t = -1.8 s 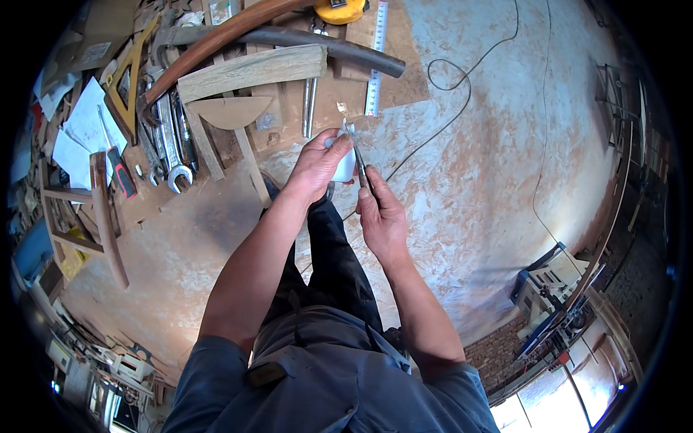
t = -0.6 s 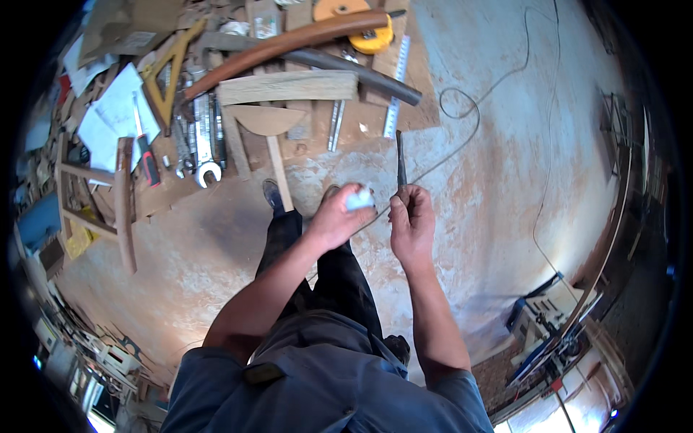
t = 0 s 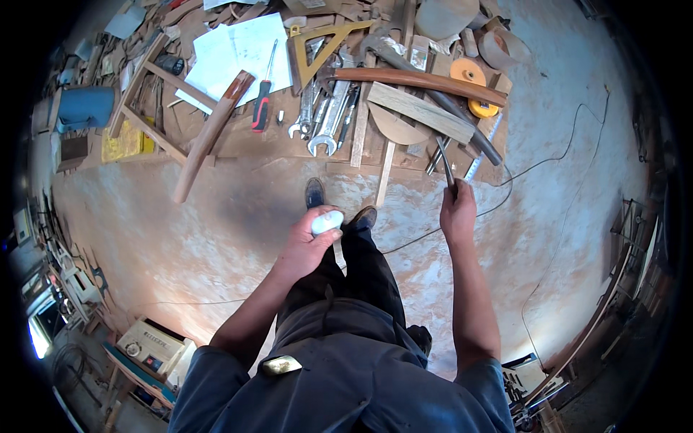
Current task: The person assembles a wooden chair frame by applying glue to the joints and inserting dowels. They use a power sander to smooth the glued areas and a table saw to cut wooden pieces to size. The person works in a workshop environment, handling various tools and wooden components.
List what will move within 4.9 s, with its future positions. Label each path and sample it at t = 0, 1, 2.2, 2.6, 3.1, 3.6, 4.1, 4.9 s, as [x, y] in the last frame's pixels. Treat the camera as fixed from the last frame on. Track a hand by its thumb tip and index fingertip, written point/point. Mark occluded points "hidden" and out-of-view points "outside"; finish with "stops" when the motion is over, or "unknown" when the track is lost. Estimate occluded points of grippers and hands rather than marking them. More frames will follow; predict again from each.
white plastic glue bottle: [327, 222] [234, 178] [260, 142] stops
dark metal chisel: [447, 171] [293, 93] [288, 102] stops
wooden chair frame: [179, 117] [179, 117] [178, 112] [178, 112] [135, 131] [145, 164] [177, 173] [185, 186]
left hand: [334, 233]/[334, 214] [244, 192]/[239, 173] [173, 143]/[185, 145] [183, 137]/[185, 142] [159, 167]/[157, 174] [171, 207]/[167, 214] [195, 219]/[191, 220] [205, 229]/[202, 228]
right hand: [448, 190]/[451, 183] [288, 115]/[300, 112] [275, 153]/[274, 139] [360, 159]/[364, 146] [386, 152]/[391, 147] [384, 145]/[385, 145] [311, 182]/[306, 177] [321, 190]/[319, 186]

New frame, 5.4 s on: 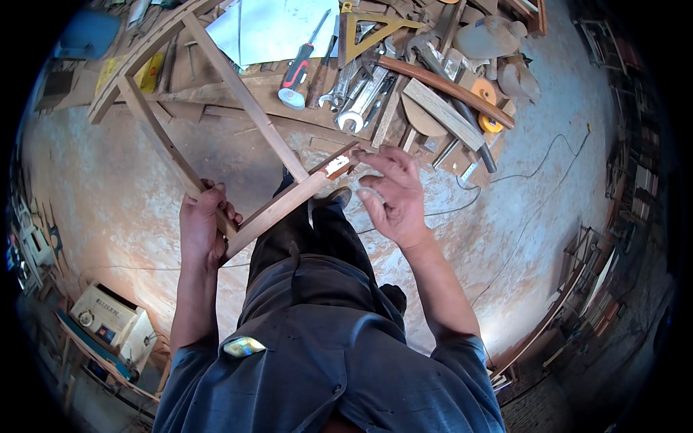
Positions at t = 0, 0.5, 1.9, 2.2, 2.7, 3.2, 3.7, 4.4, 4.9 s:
white plastic glue bottle: [291, 97] [291, 97] [291, 97] [291, 97] [291, 97] [291, 97] [291, 97] [300, 146] [322, 166]
wooden chair frame: [213, 130] [214, 131] [184, 176] [184, 178] [185, 182] [185, 187] [172, 199] [157, 202] [158, 188]
left hand: [222, 186]/[215, 186] [222, 185]/[216, 188] [198, 222]/[195, 224] [202, 225]/[198, 226] [205, 226]/[202, 232] [206, 230]/[203, 235] [191, 237]/[191, 237] [181, 237]/[181, 239] [185, 227]/[183, 232]
right hand: [360, 191]/[367, 184] [358, 198]/[365, 189] [318, 162]/[315, 159] [326, 166]/[323, 163] [327, 175]/[324, 172] [325, 213]/[318, 194] [310, 123]/[319, 97] [300, 162]/[302, 144] [321, 182]/[331, 171]

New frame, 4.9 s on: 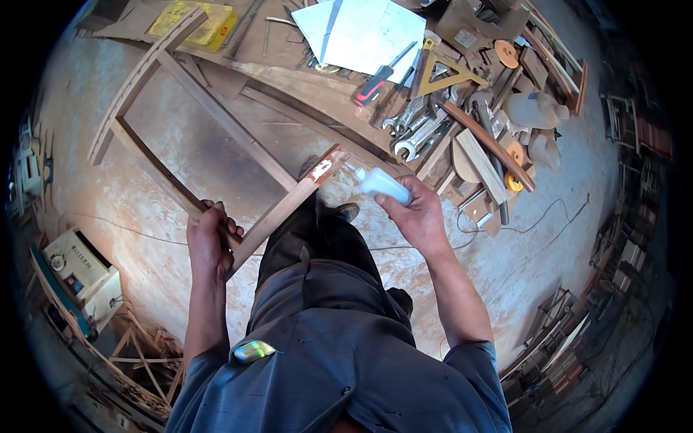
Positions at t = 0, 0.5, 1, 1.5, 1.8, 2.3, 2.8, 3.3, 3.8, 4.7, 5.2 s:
white plastic glue bottle: [382, 185] [385, 193] [391, 194] [385, 201] [408, 200] [400, 146] [364, 114] stops
wooden chair frame: [201, 154] [209, 155] [211, 159] [212, 162] [213, 166] [187, 173] [181, 175] [211, 185] [234, 196] [266, 203] [271, 206]
left hand: [220, 203]/[215, 208] [227, 207]/[221, 210] [230, 212]/[224, 214] [230, 212]/[224, 214] [226, 215]/[223, 217] [203, 218]/[201, 218] [191, 215]/[189, 224] [210, 216]/[218, 218] [227, 216]/[232, 216] [252, 232]/[262, 230] [259, 236]/[258, 240]
right hand: [377, 199]/[385, 191] [381, 205]/[393, 195] [386, 203]/[398, 194] [381, 211]/[393, 201] [407, 205]/[403, 198] [396, 157]/[393, 148] [363, 124]/[368, 115] [367, 130]/[375, 112] [433, 189]/[438, 182] [445, 173]/[444, 175] [447, 178]/[446, 179]

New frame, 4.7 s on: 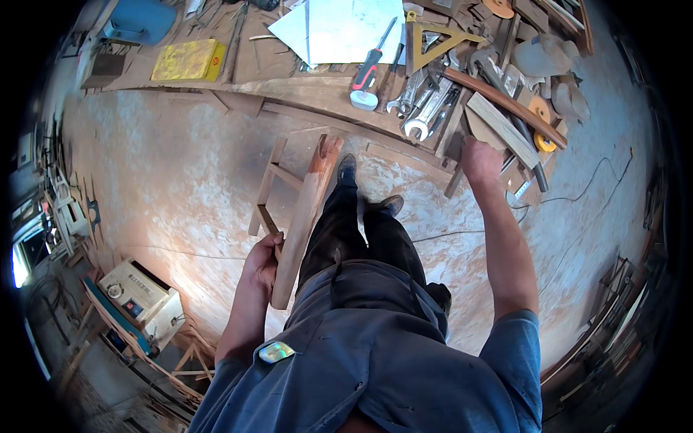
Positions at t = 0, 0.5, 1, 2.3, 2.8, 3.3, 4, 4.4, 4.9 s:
white plastic glue bottle: [364, 100] [364, 100] [364, 100] [364, 100] [364, 100] [364, 100] [364, 100] [364, 100] [358, 141]
wooden chair frame: [290, 208] [298, 210] [317, 217] [348, 228] [346, 227] [342, 224] [326, 223] [306, 217] [302, 214]
left hand: [281, 237]/[291, 233] [291, 240]/[290, 243] [299, 242]/[304, 244] [327, 260]/[339, 263] [327, 257]/[338, 260] [323, 255]/[335, 259] [310, 253]/[322, 257] [295, 246]/[305, 247] [290, 241]/[302, 242]
right hand: [469, 146]/[469, 149] [470, 150]/[471, 152] [449, 198]/[448, 196] [409, 215]/[411, 212] [407, 230]/[414, 221] [377, 258]/[387, 234] [410, 156]/[415, 144] [371, 114]/[382, 92] [359, 154]/[361, 141]

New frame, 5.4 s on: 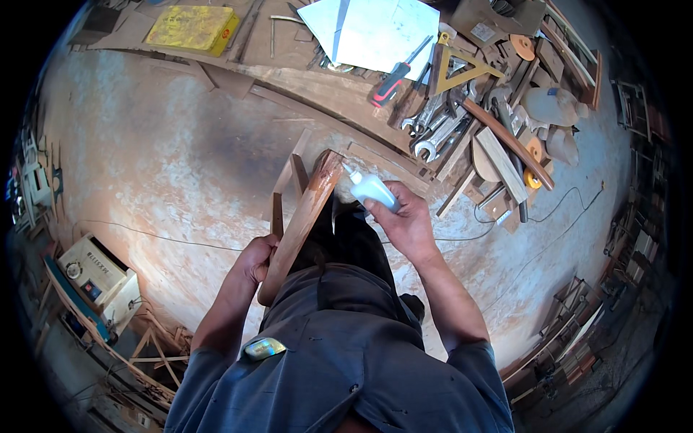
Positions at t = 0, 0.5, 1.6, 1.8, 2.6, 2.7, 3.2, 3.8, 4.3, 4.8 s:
white plastic glue bottle: [372, 191] [372, 196] [370, 196] [368, 199] [344, 89] [340, 86] [343, 82] [343, 82] hidden hidden
wooden chair frame: [296, 213] [298, 216] [301, 216] [301, 216] [255, 199] [253, 197] [259, 188] [321, 228] [456, 289] [531, 278]
left hand: [279, 241]/[291, 244] [284, 242]/[297, 243] [282, 244]/[293, 247] [282, 243]/[294, 246] [247, 224]/[255, 229] [245, 222]/[252, 227] [244, 213]/[251, 216] [292, 232]/[289, 242] [444, 288]/[438, 289] [523, 275]/[520, 276]
right hand: [367, 202]/[372, 191] [369, 205]/[374, 198] [369, 208]/[375, 200] [367, 208]/[372, 200] [346, 104]/[350, 93] [343, 99]/[346, 88] [364, 157]/[380, 133] [399, 284]/[403, 277] [428, 339]/[427, 336] [443, 355]/[438, 349]

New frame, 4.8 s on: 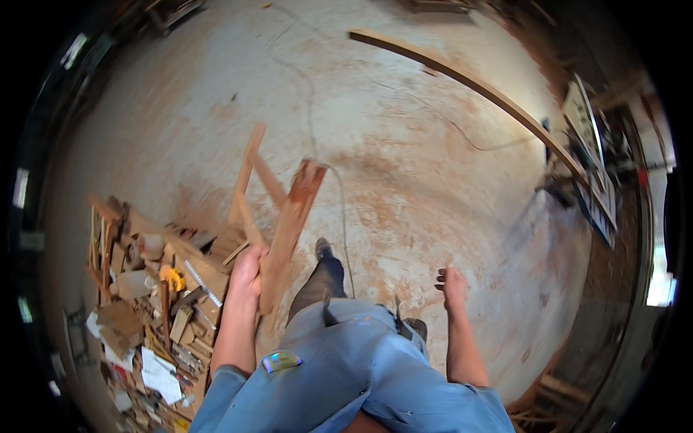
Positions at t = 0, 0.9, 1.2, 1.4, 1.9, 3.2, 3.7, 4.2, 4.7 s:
wooden chair frame: [273, 216] [221, 47] [243, 12] [260, 3] outside [401, 4] [457, 14] outside outside
blue corded power sander: [594, 184] [594, 184] [594, 184] [594, 184] [594, 184] [562, 189] [555, 201] [542, 116] [503, 50]
left hand: [263, 248]/[268, 248] [226, 68]/[221, 68] [239, 33]/[235, 33] [251, 21]/[250, 19] [299, 2]/[299, 2] [386, 3]/[384, 4] [446, 8]/[445, 8] outside outside
right hand: [446, 266]/[439, 270] [402, 37]/[401, 38] [400, 27]/[404, 31] [395, 44]/[403, 47] [402, 50]/[410, 59] [549, 142]/[555, 160] [558, 154]/[557, 171] [542, 65]/[535, 69] [493, 8]/[487, 9]

